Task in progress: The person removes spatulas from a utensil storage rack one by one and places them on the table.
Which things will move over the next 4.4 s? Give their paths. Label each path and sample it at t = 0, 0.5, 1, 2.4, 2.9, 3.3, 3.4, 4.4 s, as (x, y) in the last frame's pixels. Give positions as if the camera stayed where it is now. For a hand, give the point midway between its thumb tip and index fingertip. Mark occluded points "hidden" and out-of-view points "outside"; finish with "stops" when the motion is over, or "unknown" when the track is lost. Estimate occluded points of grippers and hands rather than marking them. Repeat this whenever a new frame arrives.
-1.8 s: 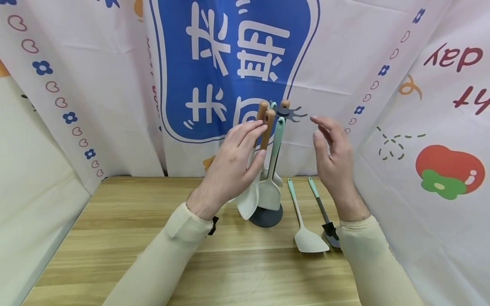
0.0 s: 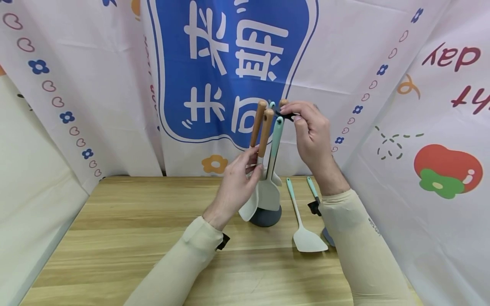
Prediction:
white spatula with wooden handle: (258, 167) (257, 168) (253, 168) (227, 187) (220, 194) (220, 201) (220, 202) (226, 215)
left hand: (255, 156) (255, 159) (249, 158) (223, 168) (217, 173) (216, 178) (216, 180) (220, 193)

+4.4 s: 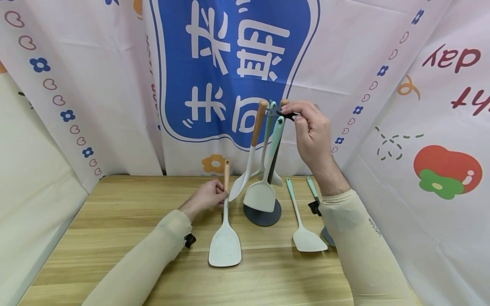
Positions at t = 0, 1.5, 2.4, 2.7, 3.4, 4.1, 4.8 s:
white spatula with wooden handle: (226, 214) (225, 221) (222, 224) stops
left hand: (221, 193) (218, 204) (222, 179) (225, 172) (240, 169) (258, 168) (263, 169)

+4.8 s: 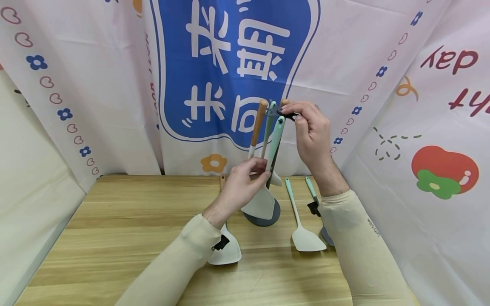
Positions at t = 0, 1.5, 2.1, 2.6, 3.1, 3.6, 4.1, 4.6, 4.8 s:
pale spatula with mint handle: (269, 167) (261, 174) (244, 175) (226, 180) (209, 189) (197, 198) (194, 207) stops
left hand: (263, 169) (257, 175) (240, 175) (221, 179) (205, 188) (194, 195) (192, 200) stops

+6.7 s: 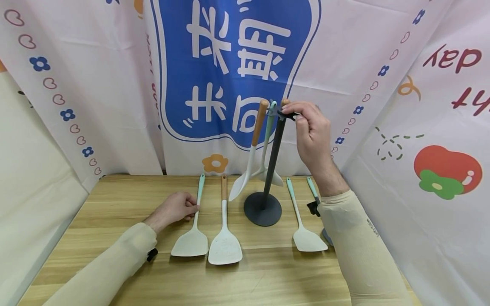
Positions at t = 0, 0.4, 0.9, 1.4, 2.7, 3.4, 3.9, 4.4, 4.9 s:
large white spatula with wooden handle: (252, 152) (252, 152) (252, 152) (252, 152) (252, 152) (251, 153) (250, 152) (246, 152) (236, 155)
left hand: (192, 208) (194, 201) (202, 184) (215, 170) (245, 144) (249, 143) (248, 142) (242, 141) (233, 143)

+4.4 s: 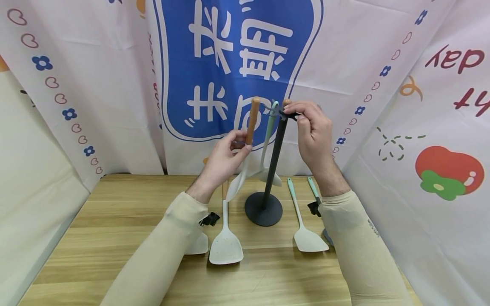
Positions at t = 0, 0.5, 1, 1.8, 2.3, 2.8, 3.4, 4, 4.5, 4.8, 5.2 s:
large white spatula with wooden handle: (247, 152) (238, 155) (223, 157) (199, 163) (186, 170) (175, 177) (167, 194) (167, 205) (168, 214) (167, 217) (168, 219)
left hand: (244, 141) (234, 143) (218, 144) (193, 150) (181, 155) (171, 160) (166, 170) (164, 180) (166, 189) (168, 193) (170, 197)

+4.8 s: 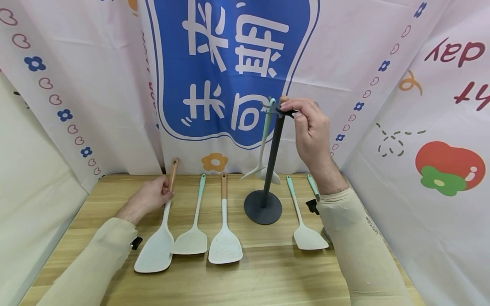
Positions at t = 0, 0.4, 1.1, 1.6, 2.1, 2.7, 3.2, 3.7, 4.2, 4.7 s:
left hand: (166, 193) (168, 197) (168, 201) (167, 193) (180, 178) (201, 163) (212, 155) (226, 151) (241, 150) (253, 147)

